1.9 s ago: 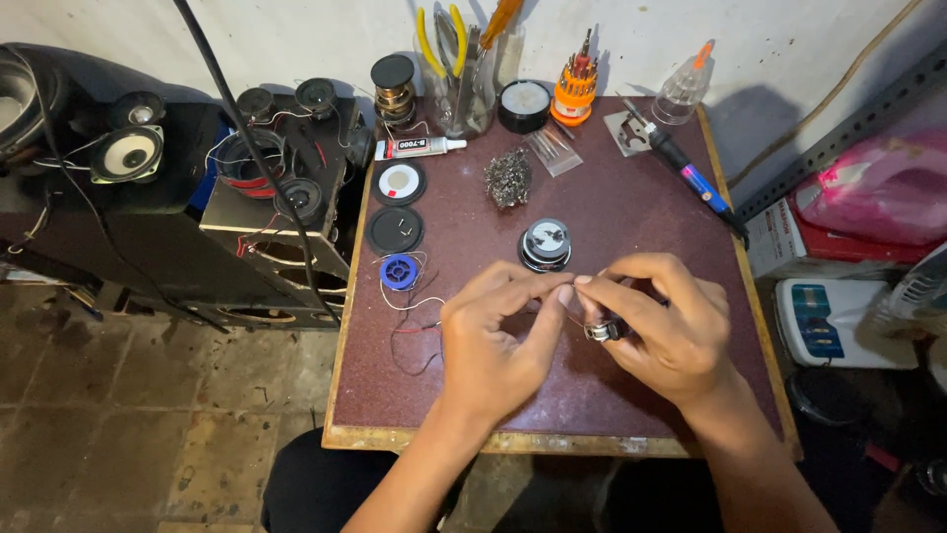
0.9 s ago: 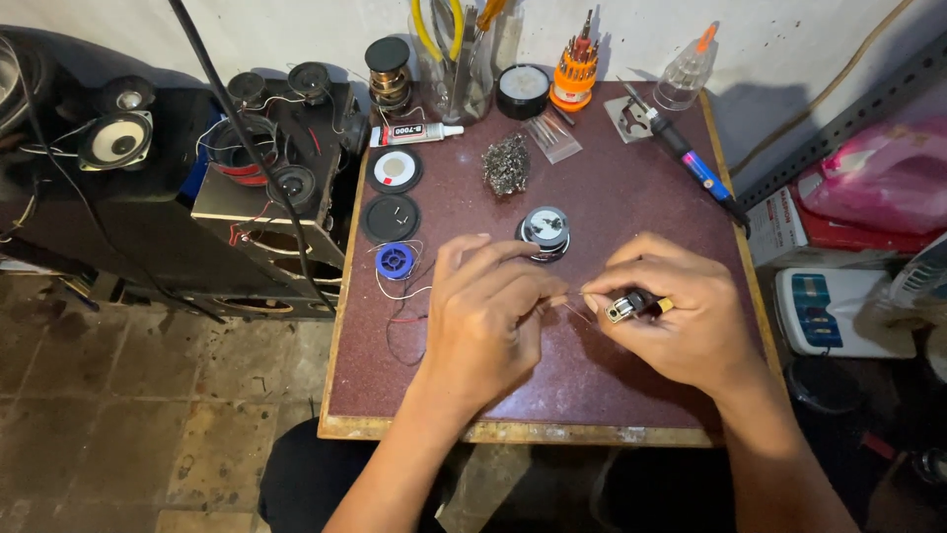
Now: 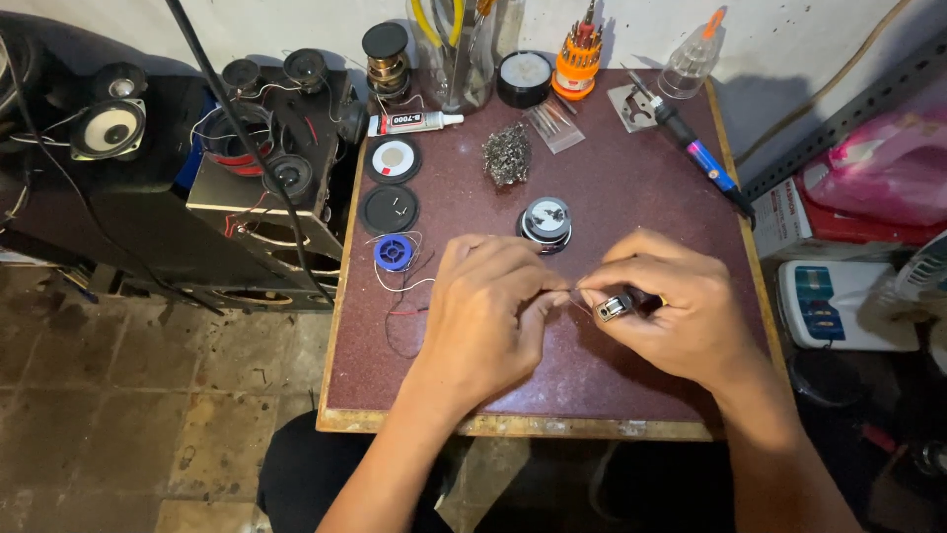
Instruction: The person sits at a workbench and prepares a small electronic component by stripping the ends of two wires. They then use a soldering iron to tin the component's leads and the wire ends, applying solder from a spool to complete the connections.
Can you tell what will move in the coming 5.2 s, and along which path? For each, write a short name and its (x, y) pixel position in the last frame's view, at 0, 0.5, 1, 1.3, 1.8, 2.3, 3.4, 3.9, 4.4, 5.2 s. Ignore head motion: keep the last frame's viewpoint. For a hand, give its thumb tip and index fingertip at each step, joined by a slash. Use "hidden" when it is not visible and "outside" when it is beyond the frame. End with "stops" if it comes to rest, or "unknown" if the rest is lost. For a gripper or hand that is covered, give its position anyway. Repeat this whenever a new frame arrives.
purple lighter: (621, 303) (635, 298) (625, 299) (626, 294) (643, 296) (618, 320) (634, 295) (634, 291) (634, 267) (632, 251)
short thin dark wire: (573, 290) (580, 286) (575, 288) (573, 289) (568, 276) (575, 283) (567, 277) (572, 288) (570, 282) (545, 252)
left hand: (562, 297)/(560, 297) (569, 292)/(571, 287) (558, 296)/(559, 298) (552, 281)/(559, 300) (556, 278)/(562, 280) (564, 288)/(565, 282) (553, 283)/(556, 278) (558, 291)/(564, 287) (560, 290)/(566, 283) (539, 266)/(541, 249)
right hand: (588, 289)/(582, 286) (590, 284)/(590, 282) (583, 287)/(585, 286) (586, 291)/(586, 287) (598, 272)/(598, 254) (590, 277)/(586, 281) (592, 273)/(591, 256) (582, 286)/(586, 284) (584, 283)/(584, 280) (608, 261)/(613, 245)

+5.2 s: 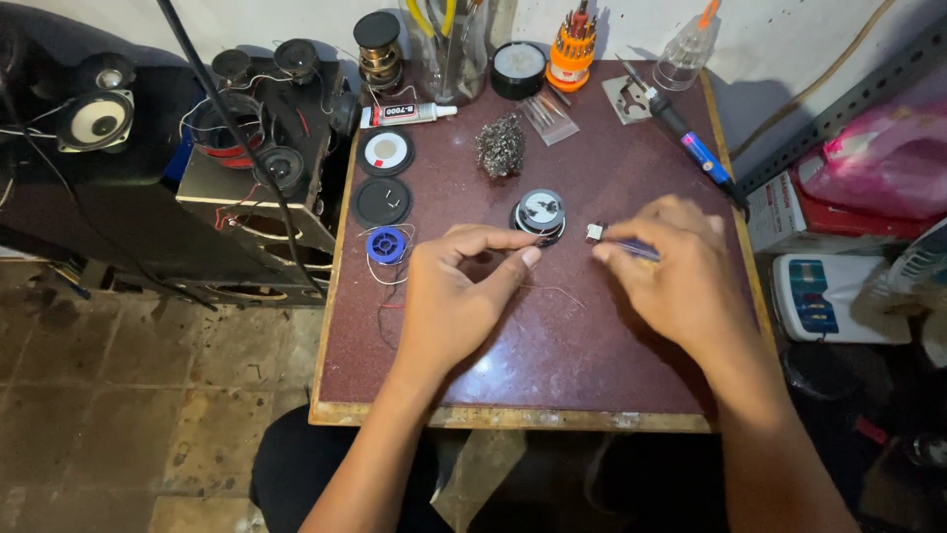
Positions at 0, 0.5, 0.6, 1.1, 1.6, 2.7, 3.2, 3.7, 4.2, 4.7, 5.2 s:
short thin dark wire: (537, 244) (544, 246) (544, 246) (546, 245) (537, 240) (571, 296) (557, 274) (571, 279) (549, 280) (534, 293) (534, 293)
left hand: (531, 258)/(533, 241) (538, 257)/(538, 238) (537, 257)/(539, 239) (543, 256)/(544, 242) (533, 250)/(533, 232) (566, 314)/(572, 309) (551, 286)/(558, 277) (558, 293)/(566, 283) (539, 286)/(543, 262) (344, 250)/(372, 218) (381, 233)/(381, 205)
right hand: (601, 254)/(606, 238) (574, 306)/(576, 300) (571, 308)/(579, 304) (576, 307)/(584, 304) (596, 297)/(597, 288) (595, 301)/(591, 288) (609, 278)/(599, 262) (596, 295)/(589, 293) (606, 285)/(594, 276) (628, 252)/(624, 252) (695, 147)/(718, 123)

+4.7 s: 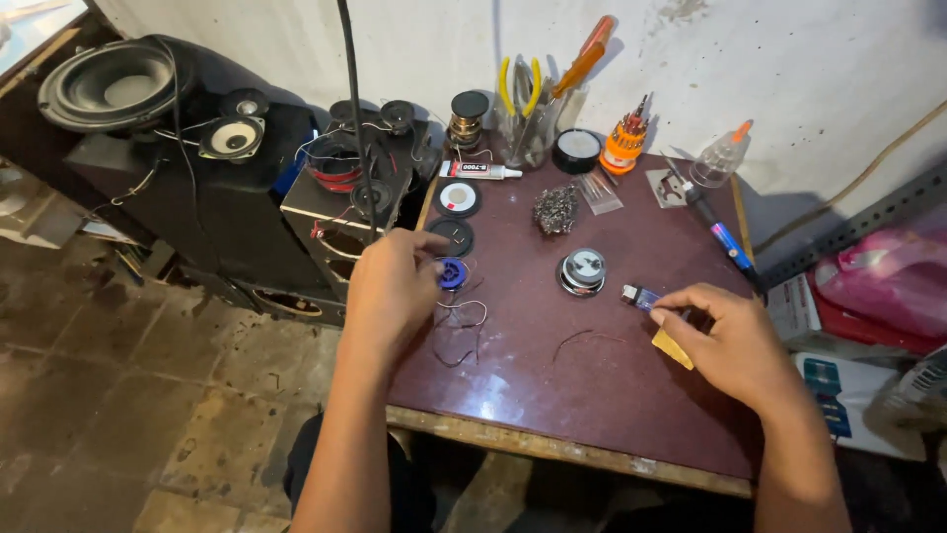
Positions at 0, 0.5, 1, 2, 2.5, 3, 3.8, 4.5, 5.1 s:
blue and black soldering iron: (715, 225) (714, 219) (733, 200) (654, 121) (693, 124) (716, 209) (692, 236) (695, 238) (718, 233)
steel wool ball: (555, 210) (555, 210) (555, 210) (555, 210) (555, 210) (562, 215) (570, 227) (573, 228) (566, 218)
left hand: (422, 271)/(446, 249) (452, 263)/(455, 240) (458, 262)/(457, 243) (461, 261)/(457, 239) (462, 259)/(460, 238) (549, 249)/(576, 182) (549, 239)/(582, 200) (557, 235)/(589, 204) (540, 232)/(574, 193)
right hand: (659, 314)/(655, 314) (723, 236)/(745, 219) (731, 221)/(745, 210) (681, 122)/(675, 141) (717, 130)/(704, 126) (726, 225)/(725, 203) (697, 242)/(692, 230) (702, 243)/(701, 232) (730, 236)/(726, 223)

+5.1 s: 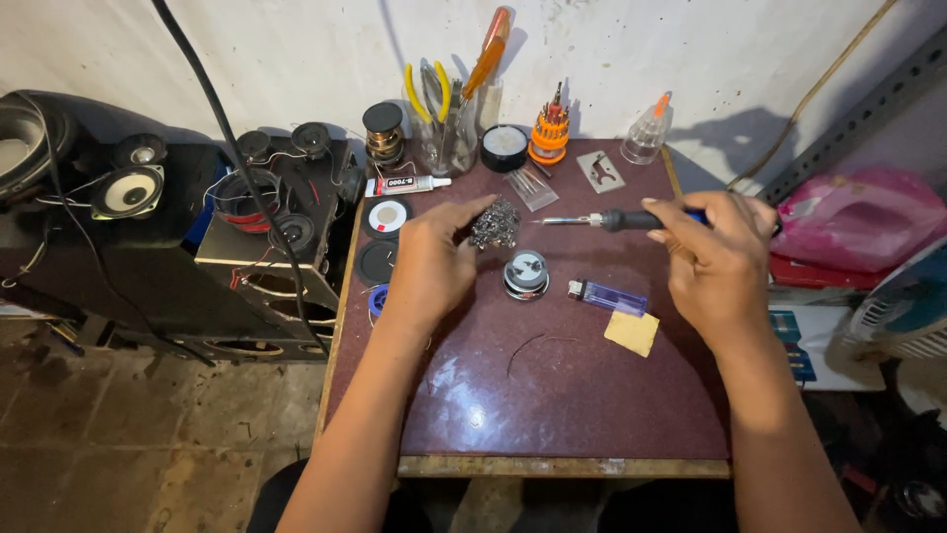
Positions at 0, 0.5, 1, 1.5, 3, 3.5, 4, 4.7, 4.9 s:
blue and black soldering iron: (644, 221) (623, 225) (626, 223) (640, 221) (626, 225) (639, 218) (631, 220) (631, 220) (624, 223)
left hand: (470, 244)/(495, 199) (481, 249)/(513, 207) (475, 248)/(507, 202) (471, 246)/(501, 199) (474, 247)/(508, 203) (470, 239)/(501, 194) (486, 243)/(509, 200) (492, 240)/(503, 202) (498, 240)/(509, 207)
right hand: (657, 220)/(651, 208) (636, 227)/(630, 220) (638, 228)/(636, 217) (652, 220)/(646, 210) (636, 229)/(634, 217) (652, 219)/(647, 207) (644, 223)/(637, 216) (647, 222)/(642, 213) (636, 224)/(632, 219)

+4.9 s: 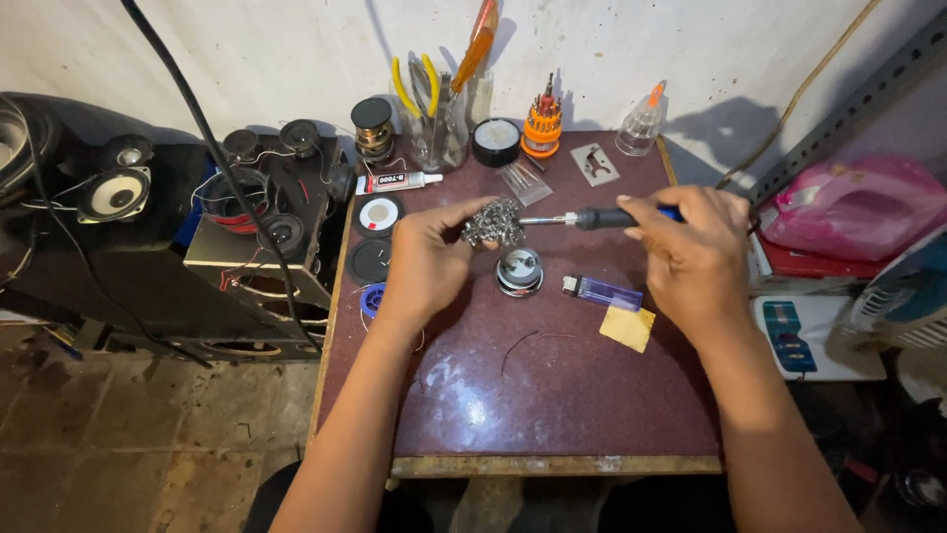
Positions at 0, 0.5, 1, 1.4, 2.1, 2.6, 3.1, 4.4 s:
yellow square sponge: (626, 327) (626, 327) (626, 327) (626, 327) (626, 327) (625, 330) (625, 332) (664, 274)
blue and black soldering iron: (617, 218) (624, 217) (613, 219) (635, 210) (629, 225) (565, 309) (567, 328) (584, 344)
steel wool ball: (493, 224) (493, 223) (497, 228) (477, 213) (498, 235) stops
left hand: (491, 237)/(500, 203) (468, 241)/(499, 203) (476, 245)/(506, 206) (468, 236)/(471, 186) (492, 228)/(496, 188) (561, 297)/(589, 303) (577, 332)/(594, 329) (615, 354)/(606, 344)
right hand: (629, 219)/(625, 214) (639, 216)/(631, 212) (627, 219)/(620, 212) (651, 213)/(641, 197) (638, 253)/(630, 234) (572, 348)/(570, 305) (628, 325)/(657, 299) (665, 278)/(657, 284)

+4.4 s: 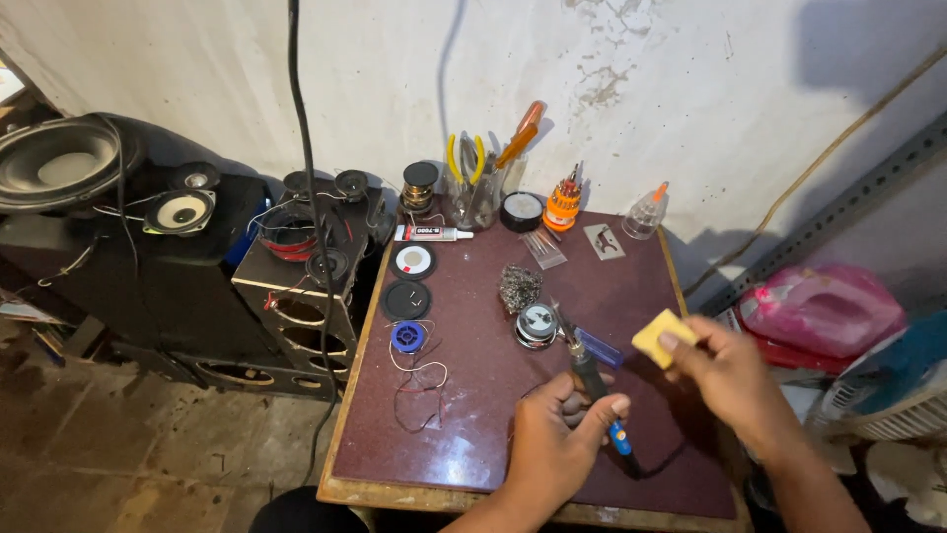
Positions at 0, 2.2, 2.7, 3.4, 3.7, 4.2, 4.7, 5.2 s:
yellow square sponge: (663, 338) (623, 327) (623, 327) (648, 286) (604, 287) (622, 250) (620, 276) (604, 267)
blue and black soldering iron: (596, 389) hidden (588, 388) (616, 406) stops
right hand: (664, 341)/(656, 346) (231, 265)/(243, 269) (572, 291)/(574, 282) (642, 289)/(634, 269) (602, 290)/(595, 269) (613, 256)/(611, 235) (618, 275)/(612, 257) (594, 271)/(587, 254)

